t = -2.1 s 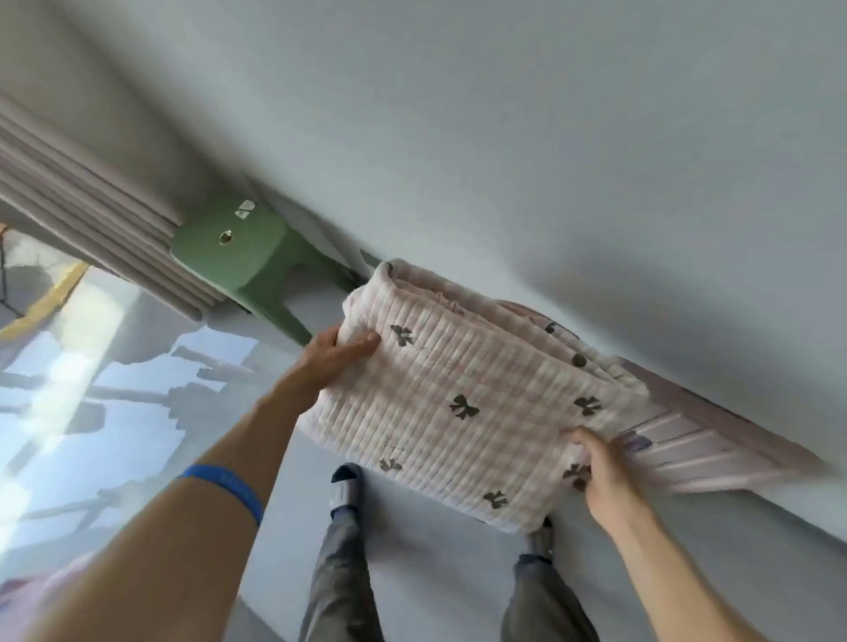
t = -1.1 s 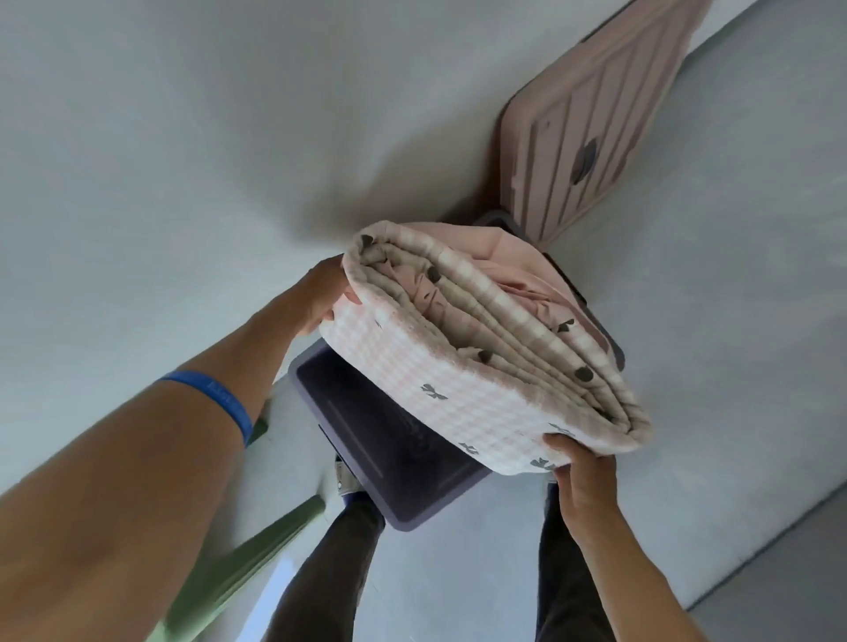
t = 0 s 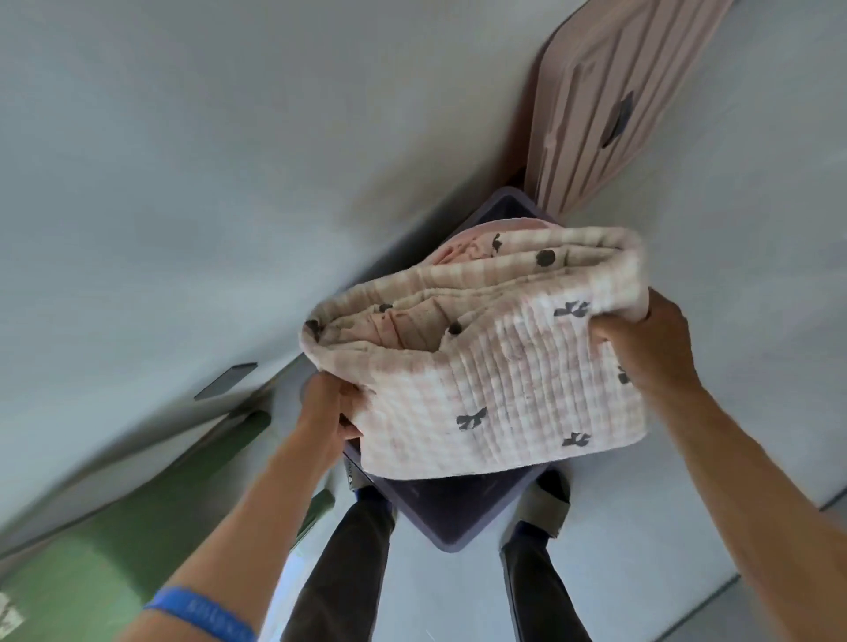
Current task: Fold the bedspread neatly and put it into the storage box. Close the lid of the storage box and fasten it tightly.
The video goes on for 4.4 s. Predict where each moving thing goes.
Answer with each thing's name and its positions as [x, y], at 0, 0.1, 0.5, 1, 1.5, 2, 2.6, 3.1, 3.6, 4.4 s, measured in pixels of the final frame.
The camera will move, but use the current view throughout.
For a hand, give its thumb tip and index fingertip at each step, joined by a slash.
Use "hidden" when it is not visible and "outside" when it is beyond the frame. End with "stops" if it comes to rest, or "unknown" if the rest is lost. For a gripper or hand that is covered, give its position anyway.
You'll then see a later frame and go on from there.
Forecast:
pink checkered bedspread with bows: [487, 360] [492, 358] [462, 371] [469, 353] [471, 353] [465, 358] [474, 386] stops
left hand: [346, 370]/[362, 370] [387, 411]/[394, 416] [379, 411]/[393, 409] [473, 386]/[462, 336] [465, 391]/[408, 373] [478, 415]/[438, 380] [486, 384]/[472, 347] [509, 445]/[499, 415] [538, 455]/[519, 412] [607, 250]/[560, 224]
right hand: [591, 331]/[596, 308] [553, 282]/[559, 266] [483, 287]/[491, 262] [505, 343]/[507, 313] [501, 341]/[533, 308] [506, 381]/[515, 328] [562, 400]/[553, 372] [596, 473]/[575, 438] [590, 436]/[585, 426] [674, 89]/[659, 52]

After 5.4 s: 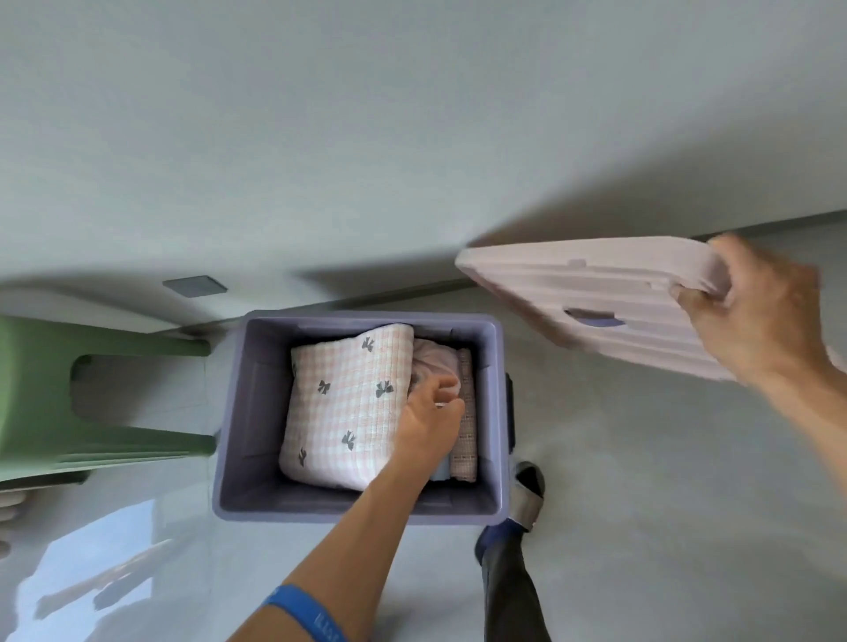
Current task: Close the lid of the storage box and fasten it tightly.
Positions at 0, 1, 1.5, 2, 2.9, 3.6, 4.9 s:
pink storage box lid: [615, 307] [410, 447] [437, 456] [437, 440] [441, 433] [449, 441] [368, 432]
left hand: [458, 401]/[462, 383] [321, 456]/[313, 414] [303, 485]/[306, 431] [268, 470]/[265, 422] [277, 482]/[262, 430] [232, 400]/[224, 404] [412, 472]/[405, 405]
right hand: [679, 293]/[710, 276] [549, 287]/[551, 287] [393, 489]/[388, 435] [380, 453]/[377, 427] [372, 448]/[362, 410] [330, 471]/[317, 394] [484, 415]/[513, 396]

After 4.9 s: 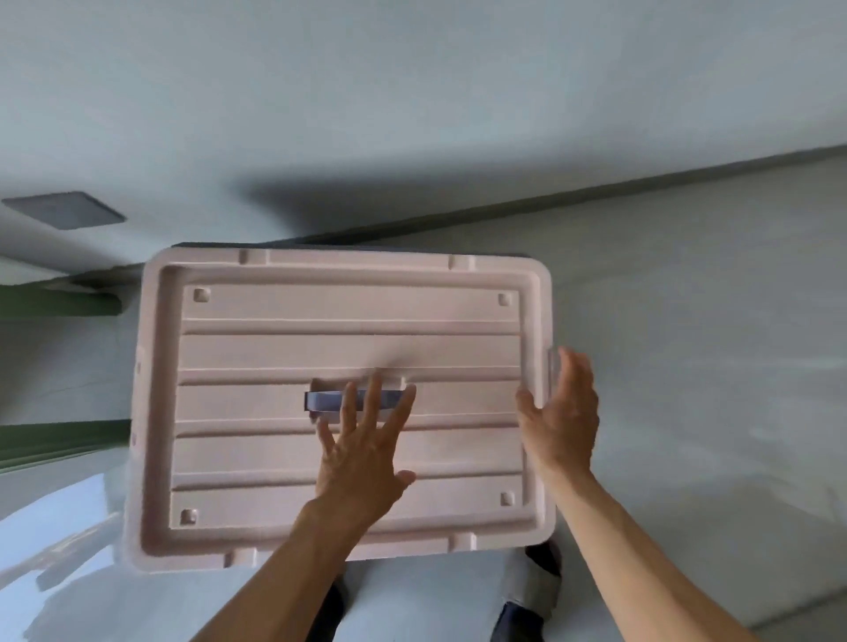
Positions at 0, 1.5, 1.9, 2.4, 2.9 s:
pink storage box lid: [347, 401] [389, 392] [383, 390] [359, 385] [376, 380]
left hand: [426, 470]/[416, 382] [430, 480]/[436, 381] [295, 402]/[214, 358] [429, 437]/[422, 350] [440, 431]/[429, 344]
right hand: [521, 392]/[557, 365] [546, 402]/[547, 412] [537, 392]/[557, 423] [525, 395]/[549, 383] [539, 373]/[555, 390]

